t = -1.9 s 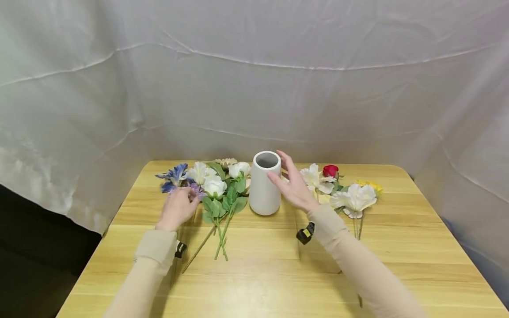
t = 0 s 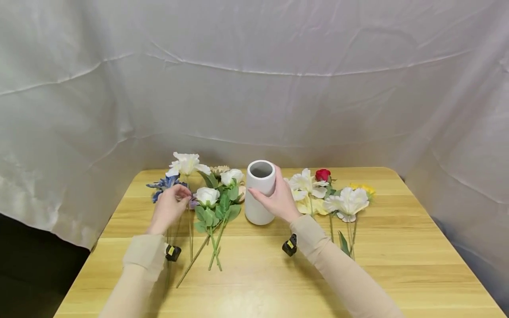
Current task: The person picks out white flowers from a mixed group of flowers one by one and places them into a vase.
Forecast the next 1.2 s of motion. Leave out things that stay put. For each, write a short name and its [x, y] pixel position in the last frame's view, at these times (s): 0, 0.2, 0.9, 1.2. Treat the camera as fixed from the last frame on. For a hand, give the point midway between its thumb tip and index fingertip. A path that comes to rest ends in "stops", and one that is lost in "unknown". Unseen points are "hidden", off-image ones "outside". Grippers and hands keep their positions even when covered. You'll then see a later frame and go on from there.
white iris with bare stem: [188, 166] [190, 157] [212, 104] [192, 65]
left hand: [192, 196] [194, 187] [220, 142] [216, 112]

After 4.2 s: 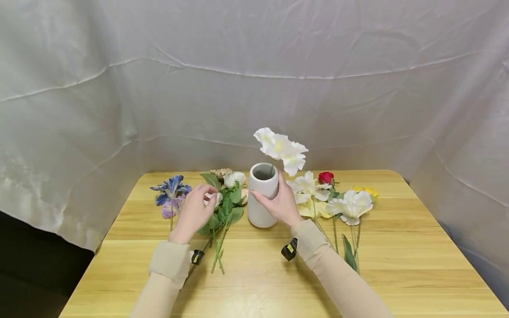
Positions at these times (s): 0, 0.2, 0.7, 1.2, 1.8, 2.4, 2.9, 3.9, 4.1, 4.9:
white rose with leafy stem: [216, 200] [216, 200] [216, 200] [208, 200] [208, 200] [210, 196] [210, 197] [205, 179] [208, 172] [218, 139]
left hand: [219, 194] [218, 207] [221, 230] [214, 235] [206, 234] [201, 226] [203, 227] [205, 212] [207, 208] [224, 175]

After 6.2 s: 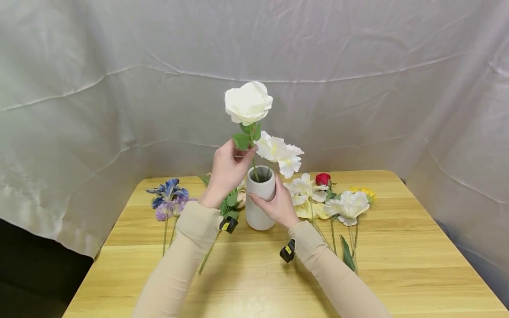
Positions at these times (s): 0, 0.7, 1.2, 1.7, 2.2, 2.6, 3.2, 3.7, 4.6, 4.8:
white rose with leafy stem: [248, 106] [232, 120] [212, 139] [228, 128] [245, 141] [244, 138] [247, 146] [242, 163] [246, 165] [246, 165]
left hand: [255, 148] [249, 160] [248, 164] [250, 164] [256, 162] [254, 154] [254, 164] [251, 171] [231, 193] [224, 197]

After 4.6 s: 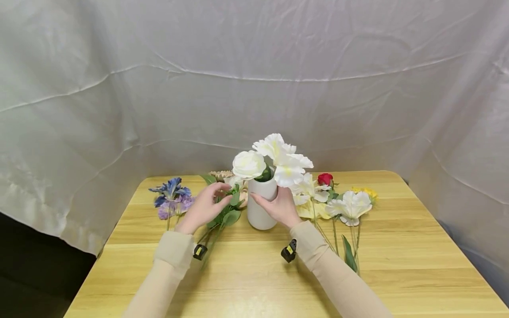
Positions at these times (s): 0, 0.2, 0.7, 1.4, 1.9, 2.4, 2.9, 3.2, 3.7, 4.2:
larger white rose with leafy stem: [235, 182] [235, 182] [235, 182] [235, 182] [233, 184] [234, 184] [234, 185] [234, 185] [233, 184] [229, 172]
left hand: [233, 192] [226, 196] [215, 209] [226, 223] [222, 227] [219, 224] [216, 229] [223, 232] [228, 229] [225, 219]

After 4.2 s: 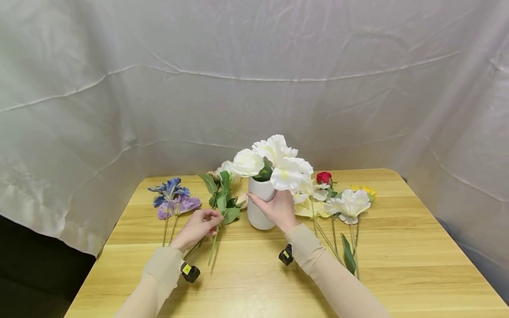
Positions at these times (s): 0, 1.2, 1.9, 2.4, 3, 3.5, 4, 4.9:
larger white rose with leafy stem: [227, 171] [196, 103] [157, 67] [197, 81] [229, 98] [236, 109] [226, 126] [256, 132]
left hand: [224, 219] [224, 173] [232, 146] [251, 151] [262, 158] [263, 160] [257, 160] [264, 167]

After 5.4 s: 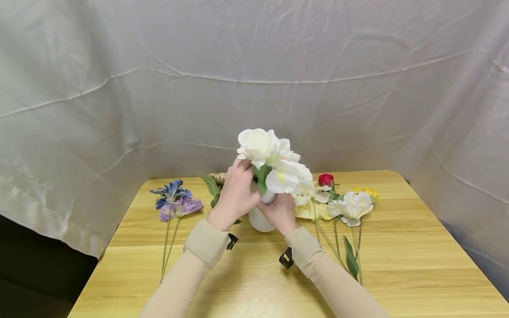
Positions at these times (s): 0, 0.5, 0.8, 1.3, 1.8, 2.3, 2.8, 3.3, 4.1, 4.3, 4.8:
white ceramic vase: [265, 201] [264, 201] [264, 201] [264, 201] [263, 202] [260, 202] [251, 202] [245, 202] stops
larger white rose with leafy stem: [258, 148] [251, 147] [259, 148] [258, 151] [238, 152] stops
left hand: [261, 176] [260, 173] [259, 167] [260, 171] [238, 170] [224, 183] [220, 194] [221, 205] [273, 215] [286, 217] [301, 227]
right hand: [262, 190] [261, 189] [262, 188] [262, 188] [260, 188] [258, 188] [251, 188] [250, 186] [326, 208] [350, 216] [360, 233]

